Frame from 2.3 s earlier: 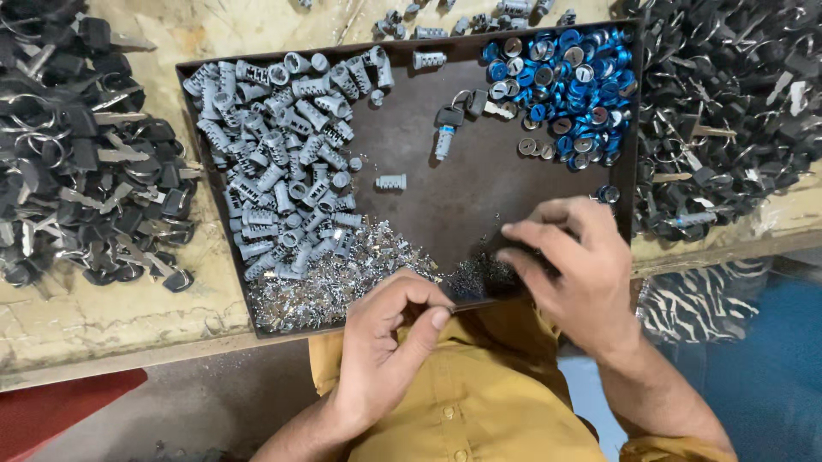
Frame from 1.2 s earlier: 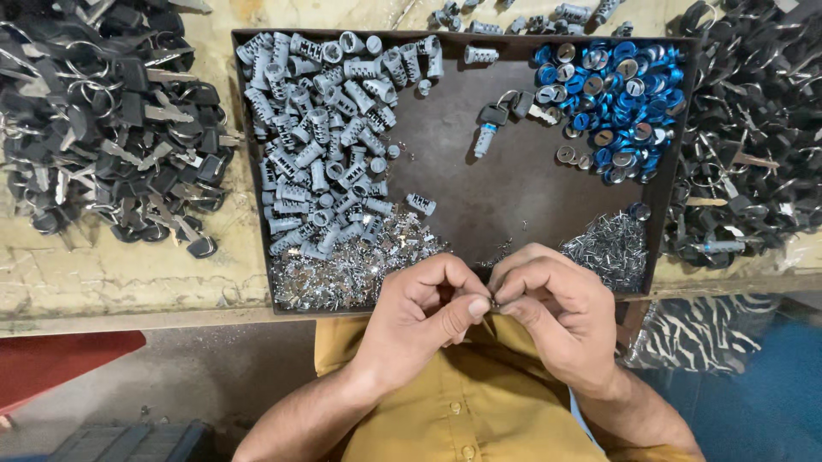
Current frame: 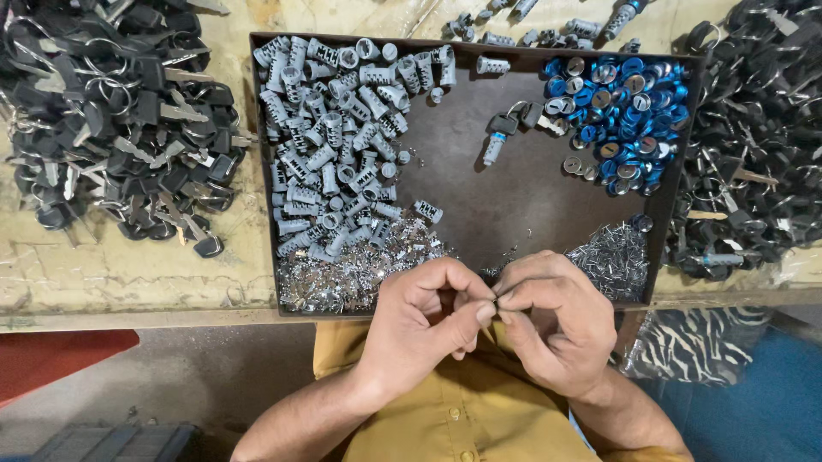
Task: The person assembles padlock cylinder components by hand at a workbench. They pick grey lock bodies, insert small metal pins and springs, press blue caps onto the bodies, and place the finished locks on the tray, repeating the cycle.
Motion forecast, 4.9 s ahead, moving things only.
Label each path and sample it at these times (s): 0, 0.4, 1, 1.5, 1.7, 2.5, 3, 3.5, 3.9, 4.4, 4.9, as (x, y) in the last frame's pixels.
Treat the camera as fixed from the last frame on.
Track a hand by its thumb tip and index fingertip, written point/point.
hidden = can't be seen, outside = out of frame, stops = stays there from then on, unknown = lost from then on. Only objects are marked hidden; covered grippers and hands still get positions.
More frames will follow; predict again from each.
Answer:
left hand: (486, 307)/(484, 307) (485, 305)/(479, 303) (464, 297)/(459, 293) (457, 306)/(452, 302) (458, 307)/(453, 303) (496, 308)/(494, 311) (499, 304)/(500, 307) (501, 302)/(502, 305) (502, 304)/(501, 305) (504, 307)/(502, 308) (503, 310)/(498, 309)
right hand: (499, 306)/(511, 297) (505, 301)/(506, 289) (610, 286)/(614, 273) (618, 280)/(628, 271) (612, 292)/(612, 281) (520, 319)/(534, 314) stops

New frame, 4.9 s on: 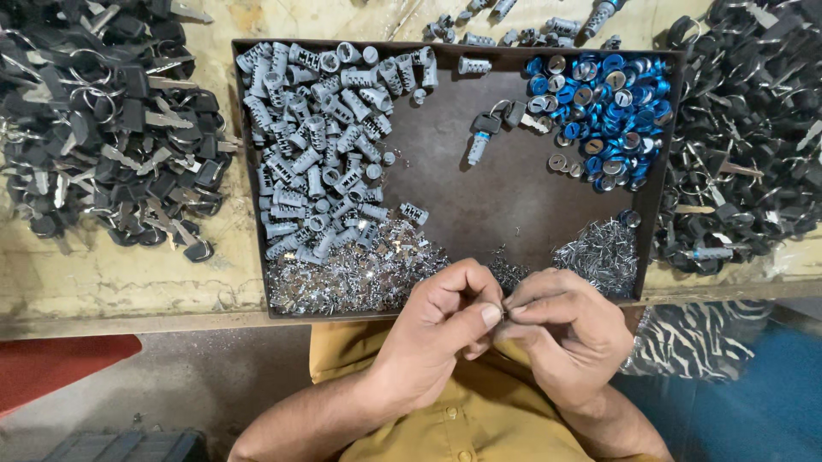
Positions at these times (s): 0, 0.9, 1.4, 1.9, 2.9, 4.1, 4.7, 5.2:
grey lock cylinder body: (414, 213) (414, 213) (472, 272) (477, 295) (478, 299) hidden (472, 301) (456, 296)
blue lock cap: hidden hidden hidden hidden hidden hidden (485, 293) (464, 285)
left hand: (495, 311)/(490, 310) (436, 290)/(429, 292) (447, 289)/(437, 293) (465, 299)/(451, 298) (468, 322)/(474, 298) (449, 310)/(448, 303) (474, 310)/(463, 303) (476, 309)/(473, 275)
right hand: (507, 316)/(525, 311) (500, 217)/(513, 187) (492, 271)/(494, 250) (487, 293)/(485, 276) (466, 310)/(496, 289) (582, 132)/(587, 123) (493, 308)/(486, 279) (461, 314)/(480, 286)

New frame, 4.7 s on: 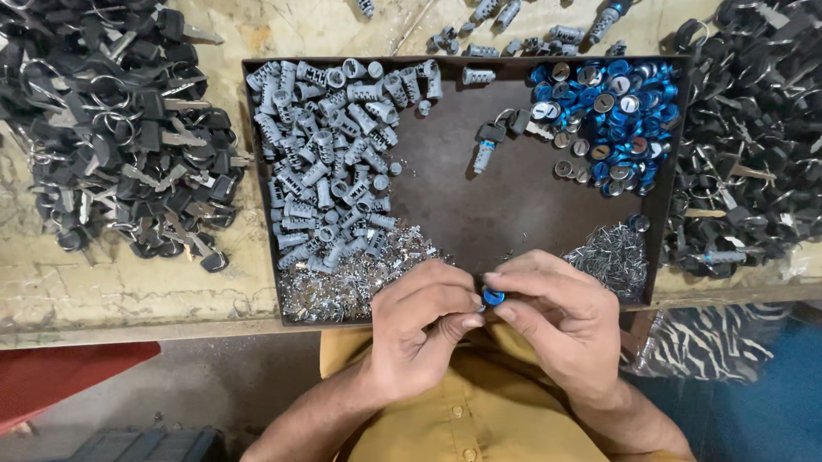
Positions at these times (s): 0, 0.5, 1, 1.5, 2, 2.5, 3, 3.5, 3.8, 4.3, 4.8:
grey lock cylinder body: (479, 307) (464, 302) (451, 297) (443, 300) (456, 303) (450, 300) (456, 308) (454, 315) (453, 319) (451, 326) (464, 325)
blue lock cap: (493, 296) (471, 289) (449, 282) (452, 300) (468, 303) (463, 300) (470, 308) (479, 318) (485, 324) (465, 331) (480, 326)
black keys on a ring with a lock cylinder: (503, 128) (503, 128) (507, 129) (483, 315) (489, 304) (481, 298) (487, 329) (529, 305) (526, 303) (503, 333) (498, 339)
left hand: (482, 315)/(471, 308) (483, 314)/(480, 280) (444, 282)/(452, 273) (455, 300)/(454, 283) (462, 312)/(469, 287) (466, 309)/(461, 285) (478, 310)/(463, 291) (455, 304)/(472, 307) (468, 316)/(486, 314) (471, 336)/(461, 312) (476, 327)/(472, 311)
right hand: (501, 311)/(494, 284) (469, 318)/(487, 291) (512, 133)/(511, 94) (501, 318)/(491, 300) (489, 308)/(489, 273) (486, 297)/(471, 257) (488, 297)/(462, 255) (464, 332)/(472, 297) (451, 353)/(490, 303) (501, 333)/(477, 302) (447, 412)/(463, 251)

